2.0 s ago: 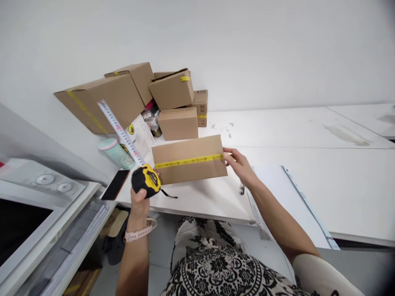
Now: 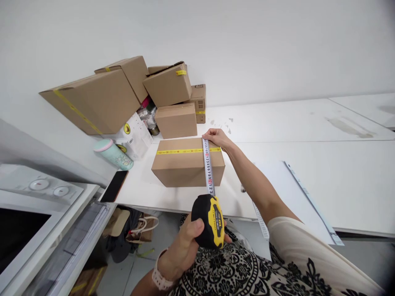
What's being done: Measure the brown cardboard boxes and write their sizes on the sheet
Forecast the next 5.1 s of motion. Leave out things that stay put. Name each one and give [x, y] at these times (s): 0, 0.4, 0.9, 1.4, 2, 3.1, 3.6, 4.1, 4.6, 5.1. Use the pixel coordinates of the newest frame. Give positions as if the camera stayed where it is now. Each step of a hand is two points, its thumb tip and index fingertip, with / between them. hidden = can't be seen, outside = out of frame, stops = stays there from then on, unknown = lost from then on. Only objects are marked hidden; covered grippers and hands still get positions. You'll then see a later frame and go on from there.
yellow and black tape measure: [208, 221] [208, 221] [194, 211] [209, 238] [181, 211] [172, 161] [187, 161] [184, 148] stops
black and clear pen: [243, 189] [243, 189] [243, 189] [243, 189] [243, 189] [243, 189] [264, 168] [307, 161] [296, 158] [289, 160]
left hand: [201, 219]/[218, 213] [202, 220]/[219, 212] [204, 243]/[187, 185] [211, 272]/[212, 204] [191, 230]/[172, 185] [185, 169]/[164, 144] [197, 166]/[190, 150] [232, 176]/[233, 165] [259, 194]/[262, 186] [259, 194]/[262, 187]
right hand: [201, 137]/[207, 138] [201, 137]/[207, 138] [235, 118]/[222, 119] [331, 138]/[302, 117] [234, 181]/[228, 167] [249, 164]/[249, 165] [249, 168]/[244, 164] [281, 162]/[270, 168] [265, 171]/[266, 174] [264, 175]/[270, 179]

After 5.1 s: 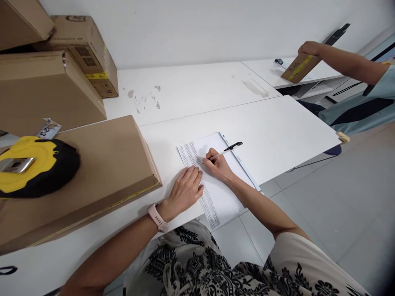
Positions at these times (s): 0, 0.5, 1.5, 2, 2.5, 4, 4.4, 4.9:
black and clear pen: [223, 151] [220, 153] [217, 153] [215, 152] [215, 153] [214, 150] stops

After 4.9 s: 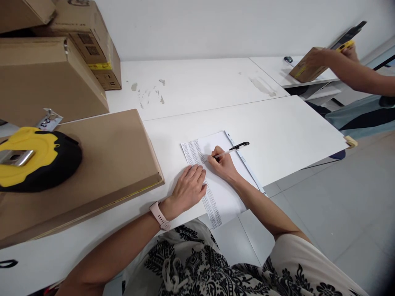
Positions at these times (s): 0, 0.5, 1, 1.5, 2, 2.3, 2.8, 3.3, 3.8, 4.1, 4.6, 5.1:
brown cardboard box with yellow tape: [83, 175] [83, 175] [83, 175] [83, 175] [83, 175] [83, 175] [137, 180] [141, 180] [137, 183] stops
yellow and black tape measure: [38, 159] [38, 159] [38, 159] [59, 152] [46, 155] outside outside [148, 134] [148, 139] [102, 158] outside outside
black and clear pen: [230, 150] [229, 150] [226, 162] [204, 184] stops
left hand: [205, 183]/[206, 171] [206, 183]/[205, 171] [205, 180]/[206, 172] [57, 186]/outside outside unknown
right hand: [208, 158]/[214, 160] [209, 158]/[215, 160] [216, 149]/[209, 146] [218, 145]/[213, 138] [200, 149]/[196, 140] [165, 159]/[162, 147] [190, 152]/[182, 143] [179, 164]/[186, 139] [162, 160]/[164, 136] [161, 162]/[156, 139] [155, 167]/[148, 145] [152, 169]/[149, 147]

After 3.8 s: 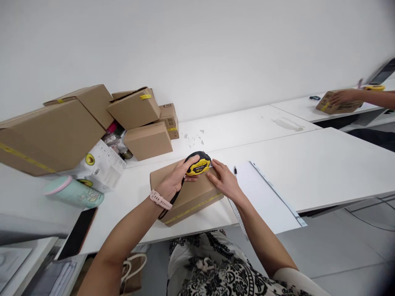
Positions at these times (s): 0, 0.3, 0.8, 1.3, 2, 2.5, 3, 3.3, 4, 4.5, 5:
brown cardboard box with yellow tape: [188, 192] [188, 192] [188, 192] [188, 192] [188, 192] [185, 193] [170, 187] [165, 178] stops
yellow and black tape measure: [197, 164] [174, 173] [107, 261] [112, 250] [110, 254] [126, 241] [113, 246] [149, 243] [127, 275] [140, 271] [154, 216]
left hand: [199, 155]/[202, 160] [170, 164]/[176, 172] [80, 268]/[103, 258] [79, 263]/[98, 252] [79, 267]/[100, 253] [99, 255]/[118, 230] [87, 272]/[103, 240] [138, 255]/[146, 234] [111, 288]/[121, 271] [127, 280]/[134, 257] [144, 216]/[155, 209]
right hand: [208, 173]/[208, 160] [207, 173]/[204, 162] [204, 175]/[200, 165] [203, 176]/[200, 166] [202, 177]/[200, 166] [212, 199]/[212, 185] [188, 207]/[185, 194] [200, 177]/[198, 168] [192, 153]/[188, 153] [188, 156]/[187, 158] [193, 152]/[188, 158]

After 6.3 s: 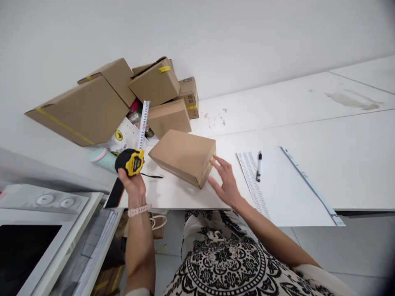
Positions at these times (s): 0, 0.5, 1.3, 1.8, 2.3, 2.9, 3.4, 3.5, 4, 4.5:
brown cardboard box with yellow tape: [183, 157] [196, 160] [189, 164] [184, 163] stops
yellow and black tape measure: [130, 162] [148, 178] [129, 193] [179, 199] [189, 200] [197, 204] stops
left hand: [121, 168]/[128, 158] [129, 183]/[147, 172] [106, 206]/[121, 186] [169, 202]/[180, 192] [182, 202]/[201, 203] [197, 209]/[200, 194] [198, 209]/[198, 191] [201, 209]/[199, 190] [200, 209]/[198, 190] [200, 207]/[201, 191]
right hand: [209, 176]/[209, 158] [220, 167]/[226, 154] [220, 138]/[221, 144] [219, 136]/[214, 128] [205, 135]/[204, 138] [206, 136]/[207, 140] stops

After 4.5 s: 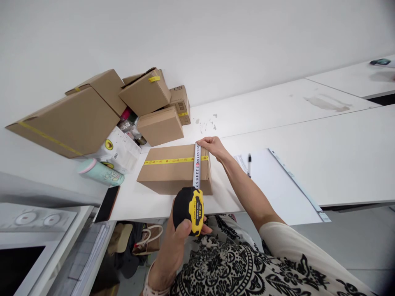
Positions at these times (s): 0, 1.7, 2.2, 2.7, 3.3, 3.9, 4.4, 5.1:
brown cardboard box with yellow tape: [176, 169] [184, 181] [170, 174] [167, 163] stops
yellow and black tape measure: [188, 211] [139, 200] hidden hidden [158, 156] stops
black and clear pen: [249, 165] [249, 165] [249, 165] [248, 165] [265, 165] [272, 163] stops
left hand: [189, 214]/[191, 197] [132, 203]/[138, 192] unknown
right hand: [196, 142]/[198, 146] [227, 185]/[222, 175] [206, 186]/[207, 171] [248, 162]/[245, 157] [260, 158]/[250, 160] [250, 166]/[258, 171] stops

